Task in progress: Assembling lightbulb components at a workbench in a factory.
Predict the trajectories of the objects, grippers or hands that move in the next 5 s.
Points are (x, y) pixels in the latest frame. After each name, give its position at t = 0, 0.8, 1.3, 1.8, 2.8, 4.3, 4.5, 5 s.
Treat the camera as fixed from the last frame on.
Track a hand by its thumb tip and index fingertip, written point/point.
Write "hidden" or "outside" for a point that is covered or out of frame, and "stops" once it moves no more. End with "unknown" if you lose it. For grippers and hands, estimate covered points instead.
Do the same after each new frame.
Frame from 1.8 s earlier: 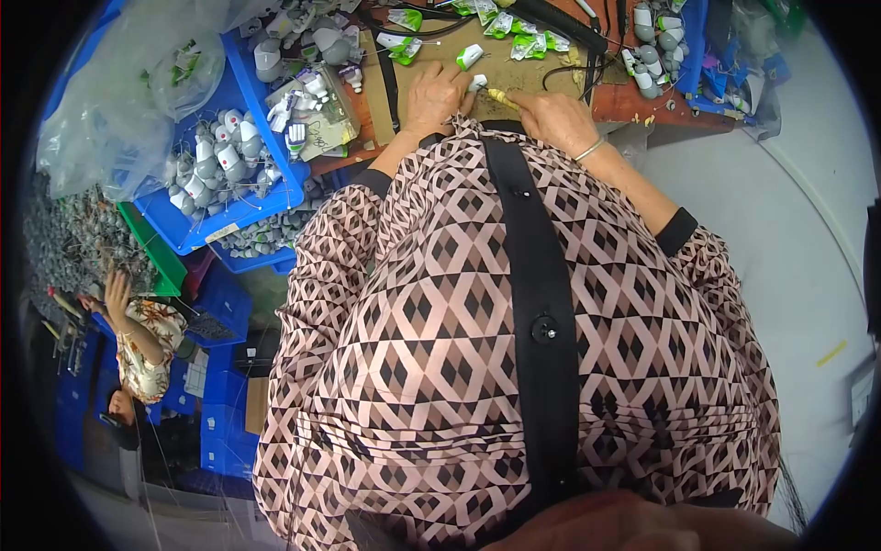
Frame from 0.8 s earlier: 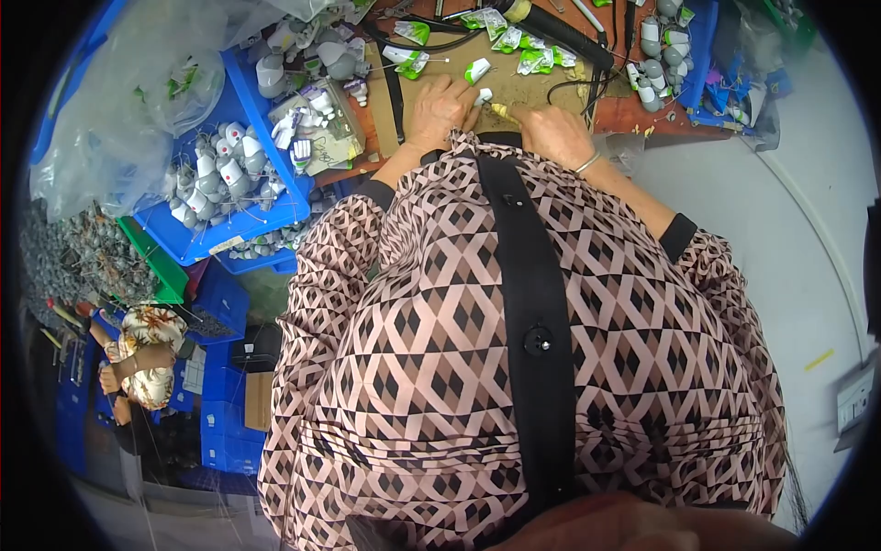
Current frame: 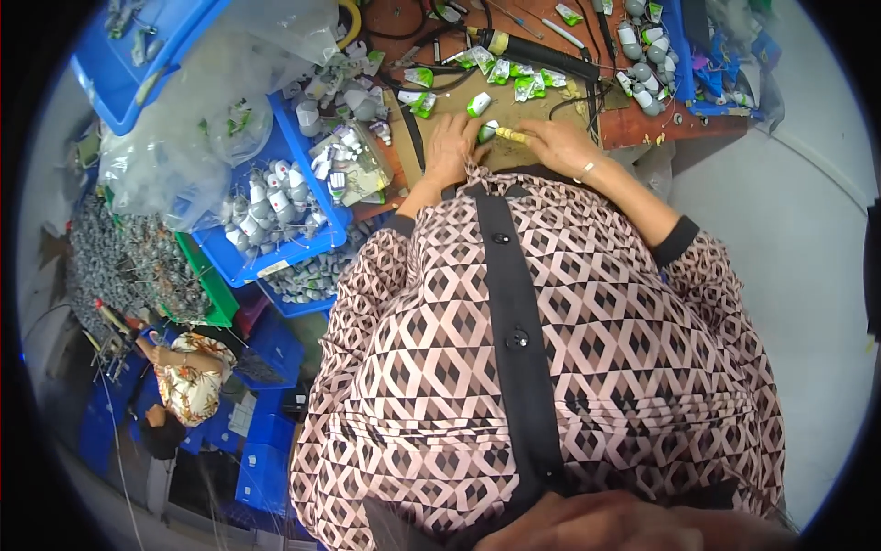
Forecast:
yellow-handled hand tool: (512, 135) (623, 70) outside outside (544, 126) (515, 135) (539, 132) (556, 126)
grey and white bulb-shaped part: (486, 132) (163, 19) (257, 3) (257, 3) hidden hidden hidden hidden
grey and white bulb-shaped part: hidden hidden hidden outside (543, 175) (508, 151) (506, 151) (501, 152)
green and white label tag: hidden hidden hidden hidden (542, 138) hidden hidden (524, 158)
right hand: (531, 139)/(520, 126) (596, 81)/(594, 69) outside outside (538, 140)/(531, 123) (517, 155)/(524, 134) (537, 149)/(545, 141) (562, 142)/(556, 127)

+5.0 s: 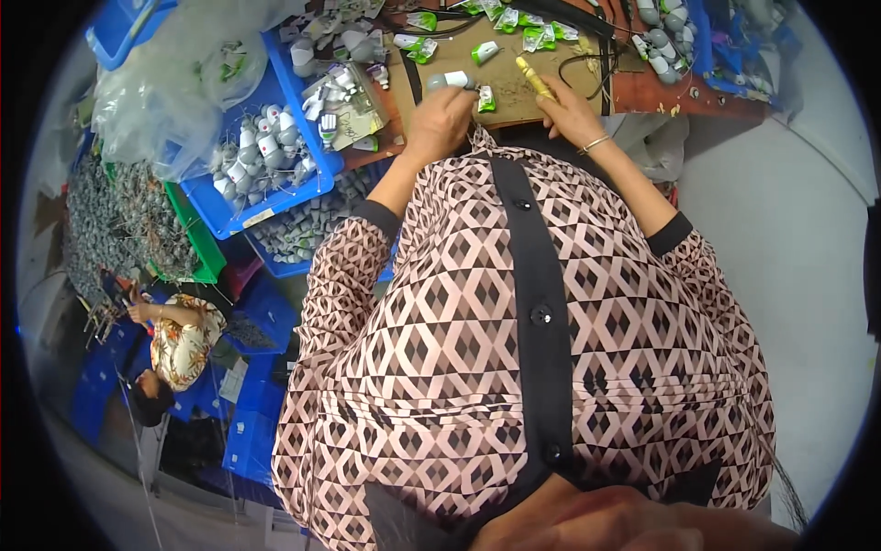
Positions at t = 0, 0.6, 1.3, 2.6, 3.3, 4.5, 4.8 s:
yellow-handled hand tool: (535, 80) (525, 89) (488, 118) (468, 133) (494, 127) (540, 53) (559, 40)
grey and white bulb-shaped part: (449, 81) (449, 81) (449, 81) (449, 81) (449, 81) (457, 61) (459, 58)
left hand: (470, 107)/(473, 94) (485, 96)/(483, 86) (467, 102)/(462, 91) (474, 108)/(464, 102) (481, 115)/(473, 107) (480, 74)/(492, 55) (470, 63)/(454, 47)
right hand: (535, 97)/(536, 80) (532, 99)/(535, 84) (522, 118)/(510, 100) (522, 126)/(509, 111) (527, 135)/(513, 123) (509, 76)/(519, 71) (523, 61)/(536, 56)

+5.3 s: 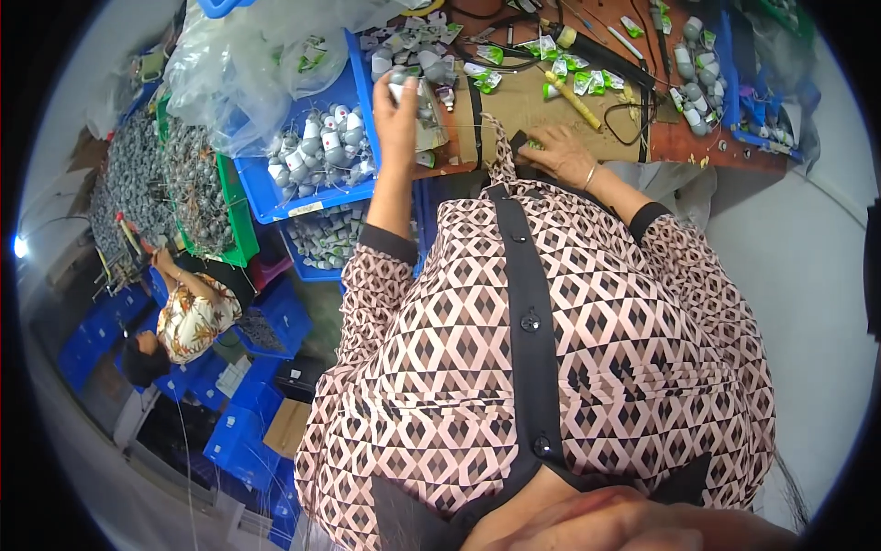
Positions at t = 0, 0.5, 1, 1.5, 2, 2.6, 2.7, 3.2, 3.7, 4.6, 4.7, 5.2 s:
yellow-handled hand tool: (573, 99) (573, 99) (573, 99) (573, 99) (573, 99) (573, 99) (573, 99) (557, 122) (546, 138) (542, 111) stops
grey and white bulb-shaped part: (402, 87) (291, 166) (289, 136) hidden hidden hidden hidden hidden hidden hidden hidden hidden
grey and white bulb-shaped part: hidden hidden hidden hidden hidden hidden outside (463, 125) (484, 131) (495, 101) (490, 98) (493, 106)
left hand: (414, 84)/(404, 72) (300, 155)/(282, 154) (294, 152)/(279, 148) (300, 134)/(289, 128) (309, 122)/(300, 114) (385, 82)/(383, 70) (410, 89)/(408, 77) (465, 107)/(467, 103) (496, 130)/(500, 127) (498, 110)/(495, 90) (493, 105)/(491, 82) (494, 108)/(489, 93)
right hand: (536, 157)/(525, 147) (544, 119)/(540, 107) (659, 60)/(657, 48) unknown

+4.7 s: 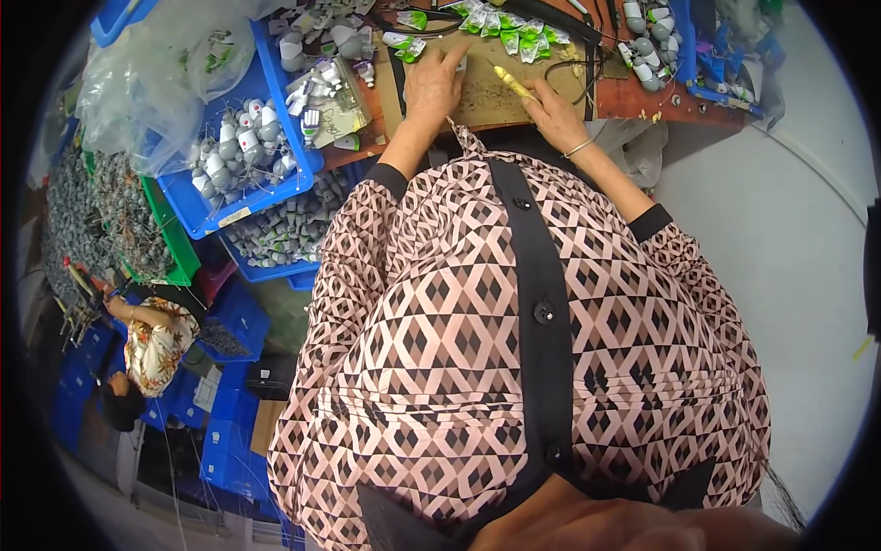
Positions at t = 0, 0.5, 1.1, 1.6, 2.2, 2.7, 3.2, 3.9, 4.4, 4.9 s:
yellow-handled hand tool: (515, 84) (511, 83) (497, 97) (496, 102) (503, 111) (501, 107) (503, 110) (507, 109) (497, 73) (492, 111)
grey and white bulb-shaped part: (460, 65) (463, 73) (467, 78) (473, 81) (477, 89) (478, 86) (484, 90) (480, 96) (428, 71) hidden
left hand: (463, 72)/(462, 48) (463, 75)/(459, 59) (465, 85)/(459, 72) (471, 88)/(463, 76) (475, 95)/(466, 87) (476, 94)/(467, 85) (479, 99)/(474, 90) (478, 102)/(472, 89) (439, 80)/(430, 57) unknown
right hand: (526, 100)/(527, 85) (524, 98)/(521, 80) (517, 107)/(504, 88) (516, 108)/(505, 92) (521, 116)/(510, 100) (521, 112)/(510, 98) (521, 115)/(510, 103) (524, 110)/(509, 98) (512, 94)/(502, 73) (529, 92)/(520, 73)

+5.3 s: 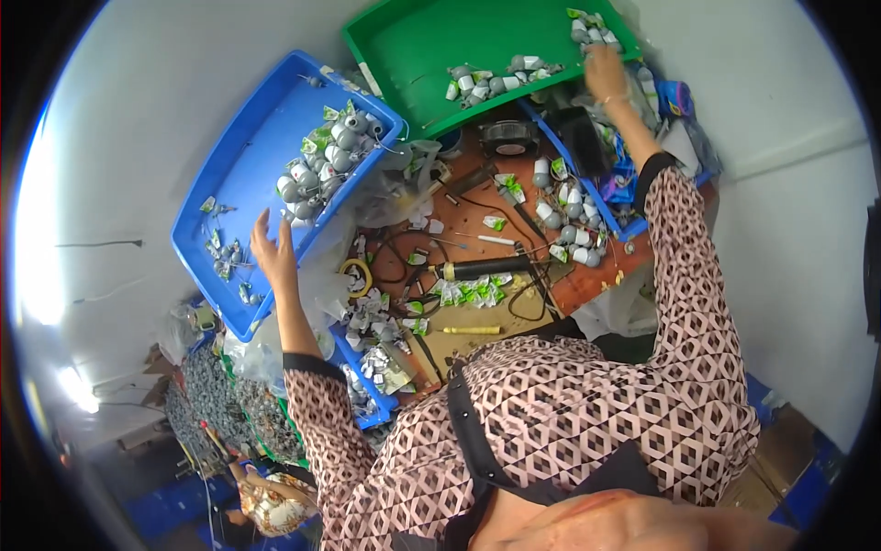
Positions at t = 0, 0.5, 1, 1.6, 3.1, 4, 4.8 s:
grey and white bulb-shaped part: hidden hidden (520, 143) (461, 345) (449, 354) (463, 345) (458, 345)
green and white label tag: hidden hidden hidden (448, 322) (468, 333) (480, 326) (476, 324)
left hand: (289, 225)/(270, 213) (311, 362)/(299, 355) (415, 292)/(412, 280) (460, 331)/(467, 327) (467, 341)/(459, 337) (480, 336)/(471, 331) (475, 340)/(466, 328)
right hand: (593, 63)/(592, 53) (626, 45)/(636, 45) (518, 142)/(517, 133) (514, 313)/(510, 294) (496, 340)/(484, 334) (495, 347)/(497, 342) (511, 320)/(507, 306)

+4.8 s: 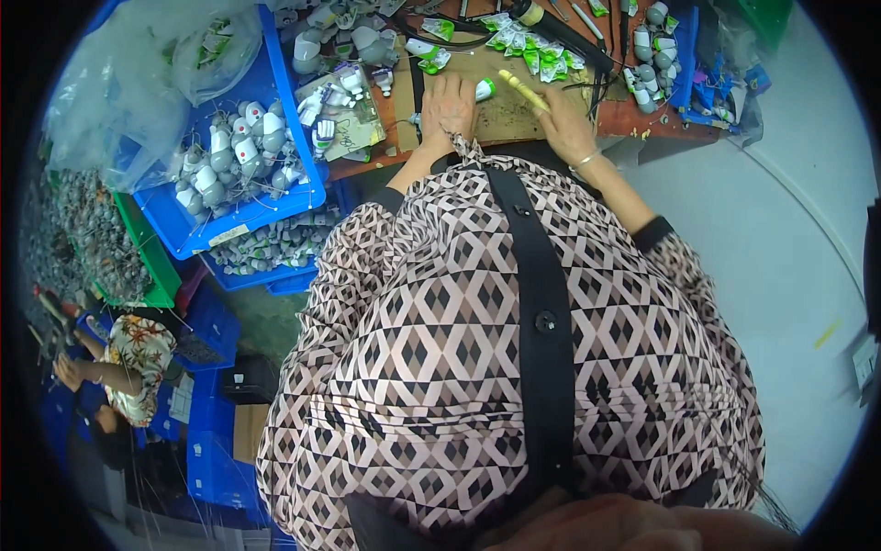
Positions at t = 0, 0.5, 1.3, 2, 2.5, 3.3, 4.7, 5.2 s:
yellow-handled hand tool: (524, 91) hidden hidden (530, 100) (530, 100) (530, 100) (530, 82) (486, 83)
grey and white bulb-shaped part: (447, 105) (462, 97) (460, 97) (424, 117) (269, 76) hidden hidden hidden
green and white label tag: (485, 90) (484, 82) (487, 83) (509, 57) hidden hidden hidden hidden
grey and white bulb-shaped part: hidden hidden hidden hidden hidden (758, 1) (456, 94) (452, 91)
left hand: (473, 109)/(470, 89) (464, 107)/(464, 83) (485, 91)/(476, 92) (434, 77)/(437, 80) (270, 82)/(247, 62) (251, 109)/(230, 96) (460, 101)/(458, 86) (452, 103)/(465, 92)
right hand: (540, 111)/(543, 92) (494, 91)/(491, 71) (494, 89)/(484, 75) (510, 70)/(519, 56) (541, 109)/(542, 100) unknown

